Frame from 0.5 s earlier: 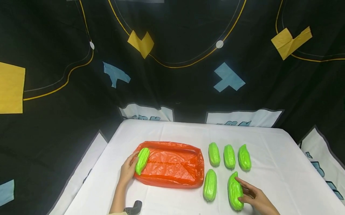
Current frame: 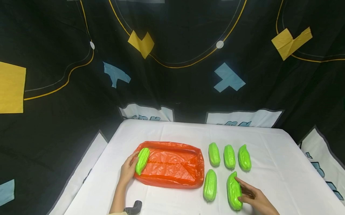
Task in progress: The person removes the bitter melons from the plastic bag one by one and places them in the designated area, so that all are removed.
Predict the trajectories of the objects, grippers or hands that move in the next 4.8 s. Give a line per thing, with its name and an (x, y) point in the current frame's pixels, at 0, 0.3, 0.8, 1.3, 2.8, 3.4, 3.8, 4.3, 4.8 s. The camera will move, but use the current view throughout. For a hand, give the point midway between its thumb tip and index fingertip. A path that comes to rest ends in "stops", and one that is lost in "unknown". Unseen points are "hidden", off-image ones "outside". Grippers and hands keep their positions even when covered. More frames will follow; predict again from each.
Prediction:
ridged green bitter melon: (142, 161) (142, 161) (142, 161) (142, 161) (142, 161) (142, 161) (142, 161) (147, 164) (158, 163)
right hand: (230, 185) (230, 184) (234, 177) (211, 160) (142, 152) (138, 156) (138, 157) (143, 160) (154, 159)

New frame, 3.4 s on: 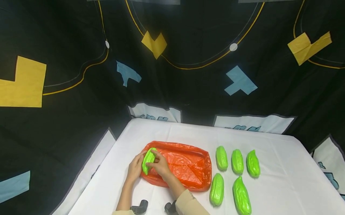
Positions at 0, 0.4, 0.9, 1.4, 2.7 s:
ridged green bitter melon: (149, 161) (149, 161) (154, 164) (165, 163) (258, 187)
right hand: (145, 156) (146, 157) (151, 159) (162, 159) (253, 179)

